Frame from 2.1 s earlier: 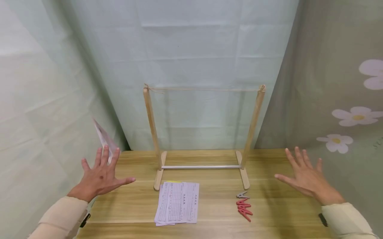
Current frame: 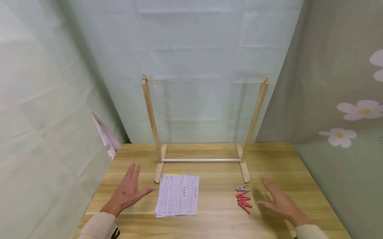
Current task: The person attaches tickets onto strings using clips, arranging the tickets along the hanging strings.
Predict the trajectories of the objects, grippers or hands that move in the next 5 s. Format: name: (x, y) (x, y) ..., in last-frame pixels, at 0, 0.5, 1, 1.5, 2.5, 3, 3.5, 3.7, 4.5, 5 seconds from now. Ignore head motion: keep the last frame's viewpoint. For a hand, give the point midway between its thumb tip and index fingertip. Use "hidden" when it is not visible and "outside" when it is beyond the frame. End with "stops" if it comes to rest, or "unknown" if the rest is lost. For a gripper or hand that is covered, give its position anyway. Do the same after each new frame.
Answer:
left hand: (139, 177) (147, 182) (153, 186) (159, 193) stops
right hand: (253, 190) (248, 197) (244, 202) (241, 207) (240, 208) (240, 207) (240, 207) (241, 207) stops

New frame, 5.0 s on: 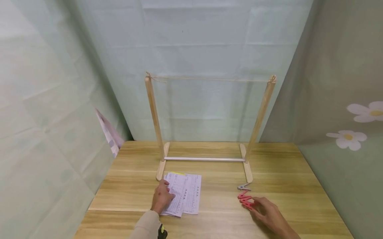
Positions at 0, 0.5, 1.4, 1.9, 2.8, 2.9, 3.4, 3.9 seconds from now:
white printed ticket: (174, 195) (175, 195) (180, 192) (179, 183) (173, 167) (173, 164) (171, 153) (171, 145)
red clip: (248, 206) (247, 203) (246, 196) (252, 182) (254, 171) (255, 169) (258, 158) (258, 146)
left hand: (163, 191) (165, 192) (165, 186) (164, 178) (157, 162) (157, 159) (154, 148) (153, 140)
right hand: (246, 207) (246, 205) (248, 195) (249, 182) (252, 168) (252, 167) (254, 159) (255, 145)

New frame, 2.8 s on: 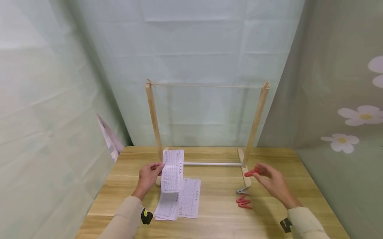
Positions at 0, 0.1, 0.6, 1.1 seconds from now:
white printed ticket: (172, 171) (172, 167) (170, 157) (170, 149)
red clip: (251, 173) (252, 172) (255, 161) (254, 149)
left hand: (156, 166) (156, 162) (154, 152) (153, 144)
right hand: (249, 171) (249, 170) (251, 162) (251, 148)

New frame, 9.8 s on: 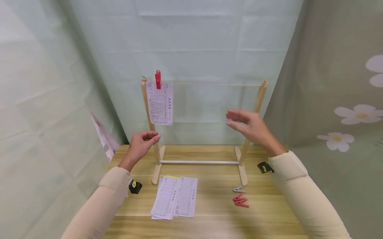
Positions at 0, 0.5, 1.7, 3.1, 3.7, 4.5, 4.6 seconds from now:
left hand: (152, 136) (152, 142) (152, 162) (154, 183) (154, 187) (154, 190) (154, 190)
right hand: (221, 119) (233, 135) (243, 160) (243, 190) (241, 200) stops

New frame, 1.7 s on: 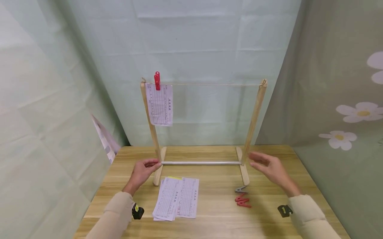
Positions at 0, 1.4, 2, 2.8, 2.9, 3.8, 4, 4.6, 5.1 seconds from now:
white ticket with yellow edge: (168, 199) (168, 199) (168, 199) (168, 199) (168, 199) (167, 199) (166, 199) (164, 196) (165, 191)
red clip: (244, 204) (244, 204) (244, 204) (244, 204) (244, 204) (243, 204) (243, 204) (242, 200) (241, 194)
left hand: (153, 163) (155, 184) (155, 188) (156, 191) (156, 191) (154, 193) (154, 193) (152, 189) (151, 182)
right hand: (244, 160) (244, 190) (243, 200) (242, 203) (242, 203) (242, 206) (243, 205) (242, 200) (241, 194)

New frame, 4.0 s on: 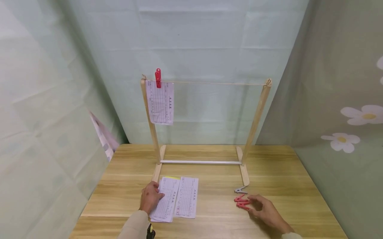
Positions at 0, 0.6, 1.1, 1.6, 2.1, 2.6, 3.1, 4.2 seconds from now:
white ticket with yellow edge: (165, 199) (163, 196) (164, 190) (168, 180) (169, 174) (168, 166) (168, 158) (173, 133)
red clip: (243, 205) (242, 201) (241, 195) (241, 183) (242, 174) (245, 162) (244, 152) (234, 127)
left hand: (153, 192) (150, 188) (150, 182) (153, 173) (154, 167) (152, 159) (152, 151) (156, 128)
right hand: (242, 206) (242, 201) (241, 195) (240, 182) (242, 172) (244, 158) (243, 148) (230, 124)

